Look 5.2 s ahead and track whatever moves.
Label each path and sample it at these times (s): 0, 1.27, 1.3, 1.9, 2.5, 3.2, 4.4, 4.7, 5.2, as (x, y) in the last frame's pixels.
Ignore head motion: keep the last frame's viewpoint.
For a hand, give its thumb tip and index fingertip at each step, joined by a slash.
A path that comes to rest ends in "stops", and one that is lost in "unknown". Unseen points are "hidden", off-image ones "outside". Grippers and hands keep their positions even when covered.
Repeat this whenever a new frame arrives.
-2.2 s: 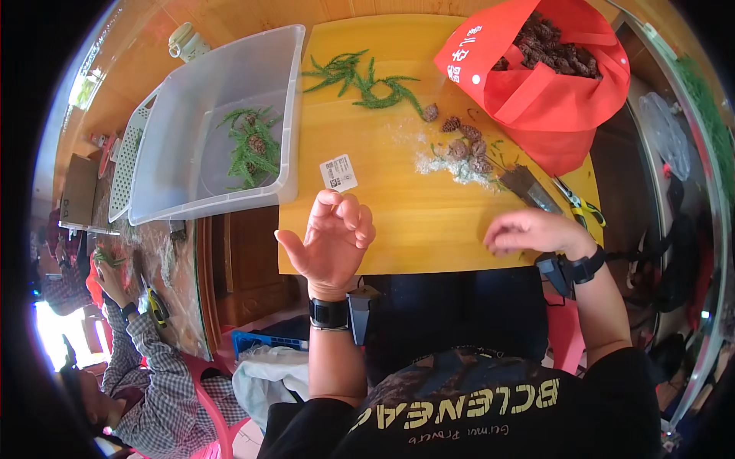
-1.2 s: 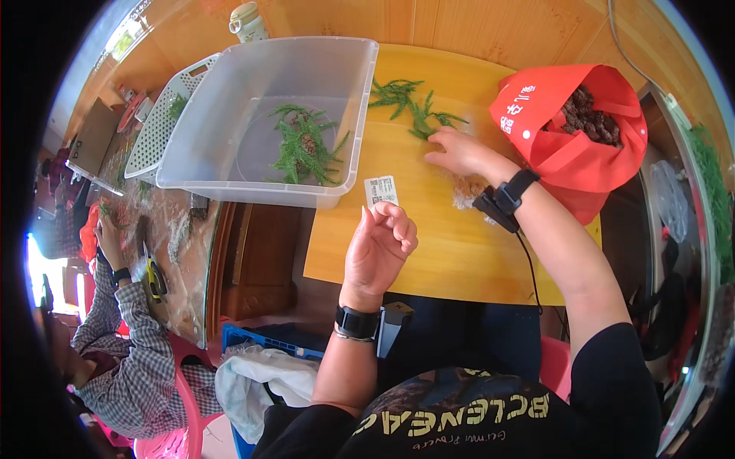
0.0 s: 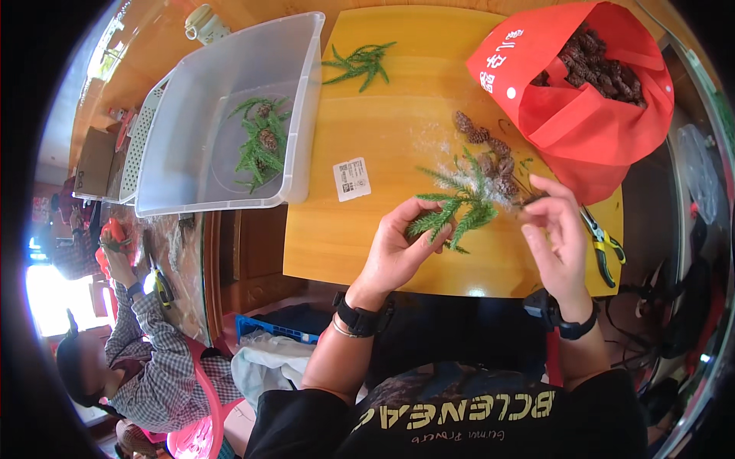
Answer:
green artificial pine sprig: (462, 207) (460, 228) (460, 228) (462, 235) (470, 244) (464, 247) (464, 244) stops
yellow and black needle-nose pliers: (599, 239) (611, 245) (611, 244) (535, 261) (516, 254) (501, 243) (491, 237) stops
left hand: (445, 227)/(442, 203) (439, 231)/(444, 216) (442, 232)/(445, 214) (449, 241)/(445, 227) (461, 250)/(456, 240) (468, 241)/(462, 234) (460, 237)/(451, 232) stops
right hand: (533, 229)/(532, 214) (624, 277)/(625, 264) (622, 279)/(621, 268) (551, 307)/(545, 274) (535, 301)/(531, 274) (529, 294)/(524, 285) (531, 287)/(532, 275) (528, 282)/(533, 274) (525, 279)/(544, 271)

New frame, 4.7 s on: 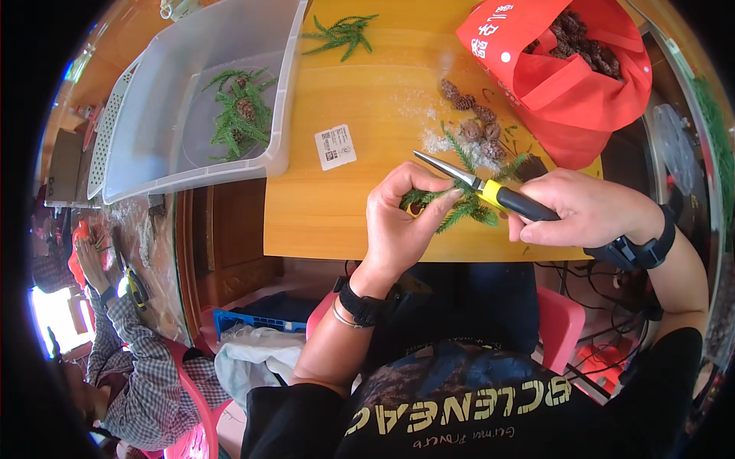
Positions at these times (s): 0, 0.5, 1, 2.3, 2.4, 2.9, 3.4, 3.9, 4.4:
green artificial pine sprig: (466, 197) (474, 195) (486, 178) (494, 163) (496, 160) (512, 164) (517, 168) (524, 172) (517, 175)
yellow and black needle-nose pliers: (488, 190) (491, 193) (509, 191) (512, 210) (512, 213) (506, 219) (501, 222) (506, 224) (511, 219)
left hand: (452, 196)/(444, 192) (454, 199)/(446, 195) (450, 201)/(446, 200) (454, 205)/(452, 210) (454, 207)/(450, 213) (451, 210)/(452, 220) (451, 209)/(446, 226) (450, 212)/(450, 227) (451, 210)/(446, 220)
right hand: (529, 237)/(531, 230) (526, 234)/(542, 226) (534, 234)/(534, 241) (526, 256)/(536, 236) (525, 258)/(536, 237) (522, 267)/(531, 241) (522, 267)/(530, 240) (527, 269)/(532, 245) (524, 257)/(537, 246)

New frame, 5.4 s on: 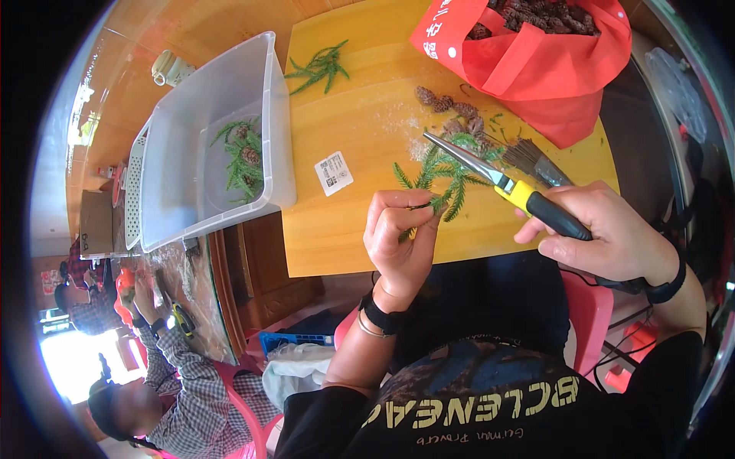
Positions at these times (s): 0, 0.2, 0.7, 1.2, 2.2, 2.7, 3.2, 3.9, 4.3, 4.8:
green artificial pine sprig: (439, 177) (435, 178) (359, 160) (356, 172) stops
yellow and black needle-nose pliers: (517, 192) (546, 194) (599, 177) (583, 177) (577, 157) stops
small brown pine cone: (452, 129) (452, 129) (452, 129) (452, 129) (436, 165) (440, 192) (429, 188) (428, 191) (429, 190) (432, 171)
left hand: (437, 207)/(425, 213) (436, 205)/(421, 210) (416, 195)/(389, 170) (413, 197)/(397, 178) (430, 189)/(416, 156) (424, 191)/(439, 173) (411, 189)/(426, 170) (410, 190)/(423, 172) (414, 192)/(423, 172) (417, 175)/(424, 154)
right hand: (547, 248)/(538, 237) (570, 251)/(557, 235) (607, 197)/(618, 199) (584, 181)/(592, 176) (451, 166)/(442, 158) (504, 138)/(510, 134) (493, 134)/(496, 131) (494, 145)/(497, 138) stops

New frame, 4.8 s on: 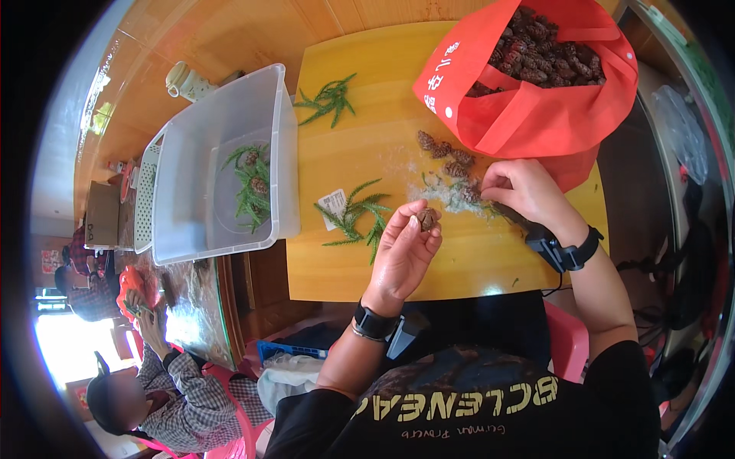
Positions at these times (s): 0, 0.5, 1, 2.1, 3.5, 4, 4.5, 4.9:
small brown pine cone: (426, 219) (423, 216) (425, 224) (438, 229) (443, 237) (442, 243) (446, 243) (454, 245)
left hand: (413, 221)/(421, 201) (408, 219)/(416, 200) (411, 226)/(419, 208) (447, 248)/(431, 211) (424, 237)/(434, 224) (423, 244)/(436, 229) (431, 250)/(439, 230) (448, 257)/(453, 251)
right hand: (490, 193)/(494, 189) (487, 214)/(492, 205) (492, 220)/(497, 214) (471, 238)/(467, 229) (475, 238)/(477, 231) (478, 236)/(478, 233) (475, 236)/(469, 233) (480, 256)/(442, 245)

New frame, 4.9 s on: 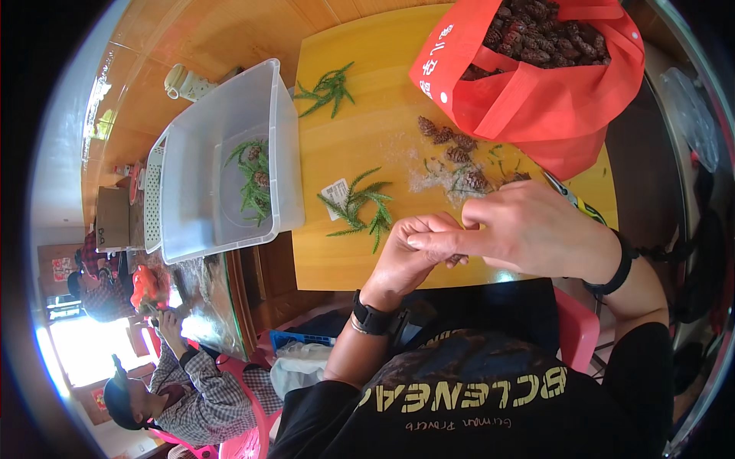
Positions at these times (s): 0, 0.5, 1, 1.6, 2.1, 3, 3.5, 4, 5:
small brown pine cone: (455, 234) (465, 237) (474, 239) (462, 240) (468, 245) (467, 251) (468, 241) (471, 239) (454, 226)
thin piece of wire: hidden hidden hidden (473, 230) (464, 217) (479, 224) (487, 229) (482, 217) (468, 206)
left hand: (449, 246)/(456, 239) (462, 253)/(467, 244) (468, 244)/(467, 230) (450, 237)/(450, 228) (456, 245)/(456, 233) (453, 246)/(457, 241) (464, 242)/(454, 235) (464, 237)/(457, 233) (435, 215)/(443, 209)
right hand: (482, 244)/(442, 235) (486, 241)/(474, 228) (504, 233)/(494, 219) (485, 232)/(484, 219) (488, 224)/(494, 221) (477, 251)/(473, 235) (476, 243)/(487, 234) (488, 233)/(494, 227) (581, 226)/(586, 192)

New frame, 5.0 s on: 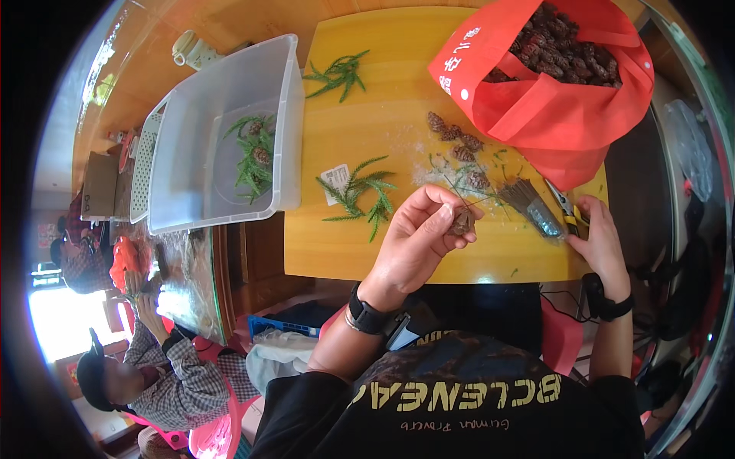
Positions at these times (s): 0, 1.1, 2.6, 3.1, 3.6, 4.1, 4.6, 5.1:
yellow and black needle-nose pliers: (572, 215) (530, 247) (530, 250) (532, 248) (533, 246) (533, 247) (580, 229) (575, 218)
thin piece of wire: (478, 202) (458, 201) hidden hidden hidden hidden hidden hidden
left hand: (444, 207)/(453, 202) (440, 213)/(447, 207) (462, 221)/(461, 210) (466, 219)/(468, 203) (466, 217)/(466, 205) (465, 224)/(464, 207) (466, 217)/(457, 187) (461, 220)/(460, 188)
right hand: (575, 237)/(583, 205) (538, 266)/(553, 251) (532, 276)/(549, 261) (534, 271)/(551, 257) (536, 268)/(553, 256) (537, 268)/(554, 256) (583, 252)/(597, 243) (583, 244)/(593, 228)

